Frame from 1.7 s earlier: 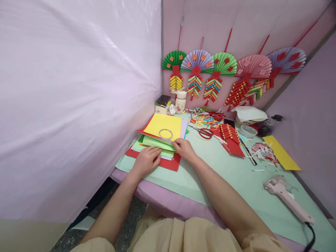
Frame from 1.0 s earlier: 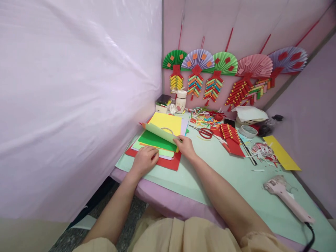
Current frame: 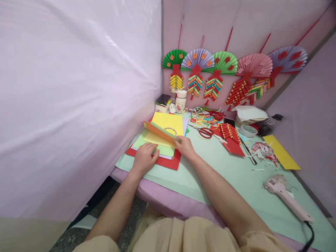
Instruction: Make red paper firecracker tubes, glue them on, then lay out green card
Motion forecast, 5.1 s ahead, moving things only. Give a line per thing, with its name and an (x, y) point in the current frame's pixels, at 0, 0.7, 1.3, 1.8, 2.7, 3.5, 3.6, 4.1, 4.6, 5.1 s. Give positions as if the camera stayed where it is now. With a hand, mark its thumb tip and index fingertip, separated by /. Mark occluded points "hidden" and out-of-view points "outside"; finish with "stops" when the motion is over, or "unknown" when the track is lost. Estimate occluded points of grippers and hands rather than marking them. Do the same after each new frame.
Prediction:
left hand: (158, 151)/(159, 145) (161, 153)/(161, 144) (161, 153)/(160, 143) (161, 153)/(160, 143) (148, 149)/(149, 152) (151, 147)/(152, 147) (151, 145)/(152, 146) (151, 142)/(151, 140) (153, 141)/(150, 143) (153, 143)/(150, 145)
right hand: (174, 140)/(174, 144) (175, 139)/(175, 142) (174, 139)/(174, 142) (172, 142)/(171, 143) (173, 138)/(174, 141) (164, 151)/(165, 146) (165, 150)/(165, 146) (168, 144)/(166, 147) stops

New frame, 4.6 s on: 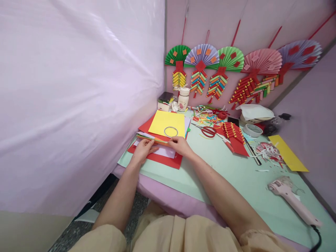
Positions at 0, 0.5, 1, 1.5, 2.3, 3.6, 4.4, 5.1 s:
light green card sheet: (165, 147) (165, 147) (165, 147) (165, 147) (165, 147) (148, 143) (148, 141) (145, 143)
right hand: (170, 143)/(170, 146) (170, 142)/(171, 146) (166, 145)/(168, 146) (167, 144)/(168, 146) (169, 140)/(170, 144) (166, 145)/(167, 147) (164, 145)/(166, 143) (159, 142)/(160, 141)

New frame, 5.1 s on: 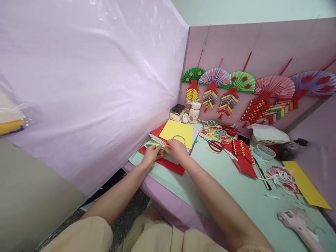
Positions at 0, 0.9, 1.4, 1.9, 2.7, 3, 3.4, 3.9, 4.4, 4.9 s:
light green card sheet: (154, 146) (154, 152) (146, 171) (169, 166) (222, 175) (220, 184) (218, 187) (213, 192) stops
red paper firecracker ornament: (242, 155) (242, 155) (242, 155) (242, 155) (242, 155) (242, 155) (242, 155) (240, 149) (242, 147) (244, 146)
left hand: (163, 145)/(161, 149) (159, 156)/(159, 158) (133, 174)/(131, 184) (162, 135)/(160, 140) (214, 199)/(213, 208) (222, 240)/(225, 238) (213, 187)/(216, 171) (211, 192)/(213, 175) stops
right hand: (167, 147)/(168, 146) (168, 152)/(166, 152) (167, 151)/(167, 153) (186, 158)/(184, 161) (250, 163)/(240, 162) (236, 171)/(235, 166) (238, 174)/(239, 168) (243, 169)/(241, 170) unknown

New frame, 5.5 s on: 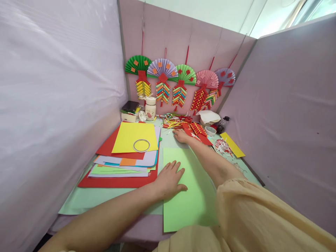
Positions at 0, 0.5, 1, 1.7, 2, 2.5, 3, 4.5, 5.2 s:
light green card sheet: (187, 186) (190, 185) (186, 168) (188, 170) (188, 170) (189, 167) (192, 165) (196, 158) (196, 158)
pink hot glue gun: (242, 177) (242, 177) (242, 177) (242, 177) (242, 177) (242, 177) (242, 177) (243, 176) (240, 167)
right hand: (174, 135)/(172, 132) (197, 159)/(193, 154) (210, 205)/(202, 182) (185, 137)/(184, 138) (187, 138)/(185, 136) (211, 201)/(204, 180) (212, 194)/(207, 184) (245, 185)/(244, 177) (243, 174)/(246, 167)

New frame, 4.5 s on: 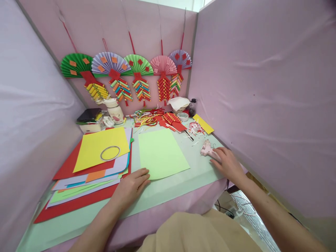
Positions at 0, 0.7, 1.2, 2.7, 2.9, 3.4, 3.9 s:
pink hot glue gun: (210, 151) (207, 145) (208, 145) (214, 143) stops
right hand: (212, 159)/(212, 152) (210, 150)/(213, 143) (192, 159)/(191, 152) (214, 151)/(215, 147) (214, 151)/(214, 148) (188, 167)/(186, 156) (180, 168)/(179, 170)

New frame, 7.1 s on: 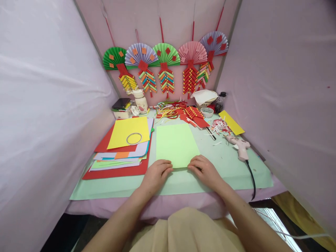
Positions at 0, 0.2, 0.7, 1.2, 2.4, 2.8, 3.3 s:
left hand: (171, 168)/(173, 168) (167, 166)/(170, 167) (155, 133)/(154, 129) (153, 138)/(149, 134) (185, 182)/(179, 162) (172, 165)/(173, 168) (168, 166)/(166, 170)
right hand: (189, 166)/(188, 169) (189, 166)/(189, 169) (189, 166)/(189, 170) (189, 166)/(189, 170) (190, 162)/(191, 166) (192, 161)/(193, 166) (193, 164)/(198, 168)

